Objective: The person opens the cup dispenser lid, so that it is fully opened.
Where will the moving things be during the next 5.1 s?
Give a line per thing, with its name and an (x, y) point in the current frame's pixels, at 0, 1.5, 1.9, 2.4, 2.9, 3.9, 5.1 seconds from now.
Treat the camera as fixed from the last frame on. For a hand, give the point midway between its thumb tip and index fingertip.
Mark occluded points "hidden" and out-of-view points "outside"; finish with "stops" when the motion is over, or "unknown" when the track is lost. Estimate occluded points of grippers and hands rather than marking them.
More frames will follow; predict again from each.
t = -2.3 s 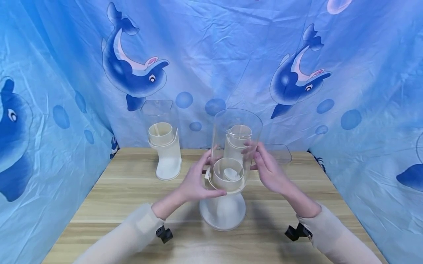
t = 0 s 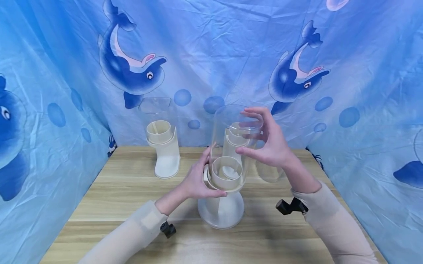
clear round tube cover: (233, 145) (232, 143) (239, 137) (287, 117) (312, 123) (322, 136) (305, 153)
white cup dispenser with round base: (223, 196) (222, 195) (221, 195) (222, 195) (222, 195) (218, 199) (206, 196)
right hand: (238, 131) (237, 131) (243, 123) (292, 103) (322, 107) (337, 112) (315, 135)

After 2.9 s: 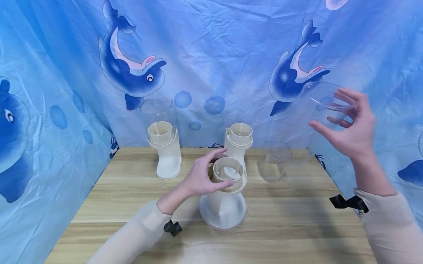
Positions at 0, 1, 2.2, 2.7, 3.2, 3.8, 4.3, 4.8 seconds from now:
clear round tube cover: (315, 122) (324, 135) (307, 153) (305, 154) stops
white cup dispenser with round base: (225, 197) (221, 201) (207, 199) (205, 193) (204, 189) (205, 181) (206, 156) (204, 152)
left hand: (226, 167) (225, 174) (215, 166) (212, 165) (210, 164) (208, 153) (207, 129) (206, 125)
right hand: (324, 106) (339, 111) (317, 135) (314, 138) (311, 140) (310, 135) stops

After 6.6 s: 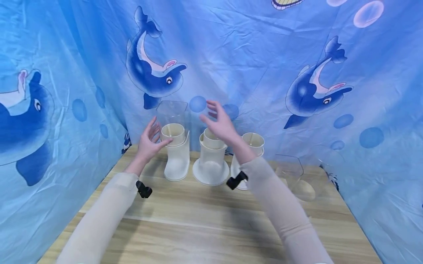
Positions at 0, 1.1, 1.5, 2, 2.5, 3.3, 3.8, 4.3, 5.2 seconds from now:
clear flat-sided tube cover: (173, 122) (177, 122) (202, 135) (237, 150) (245, 164) (243, 168) stops
white cup dispenser with oval base: (176, 153) (181, 158) (202, 173) (231, 187) (236, 199) (234, 201) (237, 200) stops
left hand: (157, 127) (163, 126) (184, 143) (219, 162) (228, 175) (224, 179) (225, 164) (225, 166) (223, 174)
right hand: (200, 106) (183, 113) (211, 128) (250, 151) (259, 167) (255, 170) (254, 163) (254, 163) (260, 152)

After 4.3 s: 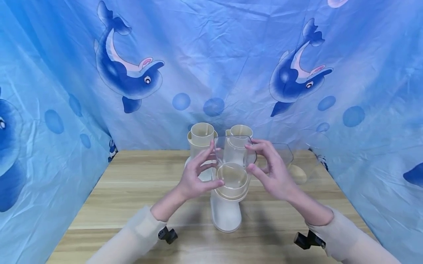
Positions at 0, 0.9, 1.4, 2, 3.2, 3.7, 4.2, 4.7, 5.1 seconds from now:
left hand: (215, 163) (214, 172) (217, 175) (215, 176) (218, 176) (218, 174) (215, 174) (218, 174) (223, 179)
right hand: (243, 156) (248, 144) (250, 146) (251, 147) (248, 150) (246, 149) (240, 140) (208, 162) (213, 169)

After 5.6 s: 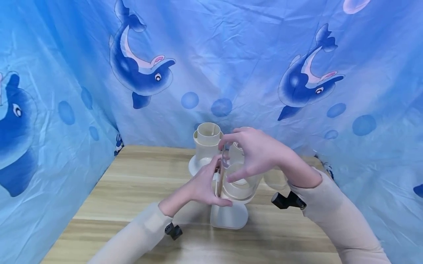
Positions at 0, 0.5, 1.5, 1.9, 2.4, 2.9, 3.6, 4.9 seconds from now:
clear flat-sided tube cover: (241, 166) (240, 164) (242, 159) (243, 155) (292, 155) (311, 166) (323, 170) (343, 194)
white cup dispenser with oval base: (232, 199) (232, 198) (233, 198) (233, 198) (233, 197) (231, 202) (228, 203) (223, 206)
left hand: (228, 182) (226, 182) (227, 180) (226, 178) (237, 176) (236, 181) (236, 183) (230, 183)
right hand: (220, 167) (219, 165) (226, 156) (231, 146) (282, 131) (304, 145) (321, 151) (350, 172)

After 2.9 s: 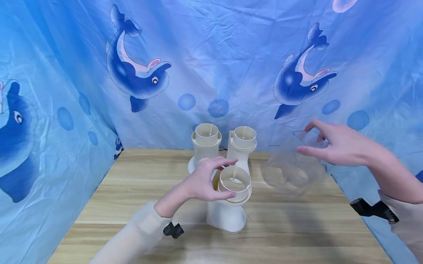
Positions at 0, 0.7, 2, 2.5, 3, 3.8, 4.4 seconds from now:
clear flat-sided tube cover: (306, 162) (319, 165) (340, 189) (342, 184) (339, 180) (334, 174) (333, 168)
white cup dispenser with oval base: (229, 200) (226, 201) (221, 204) (221, 203) stops
left hand: (234, 179) (234, 181) (228, 181) (226, 181) (225, 181) (223, 180) (221, 178)
right hand: (298, 142) (317, 147) (346, 166) (347, 163) unknown

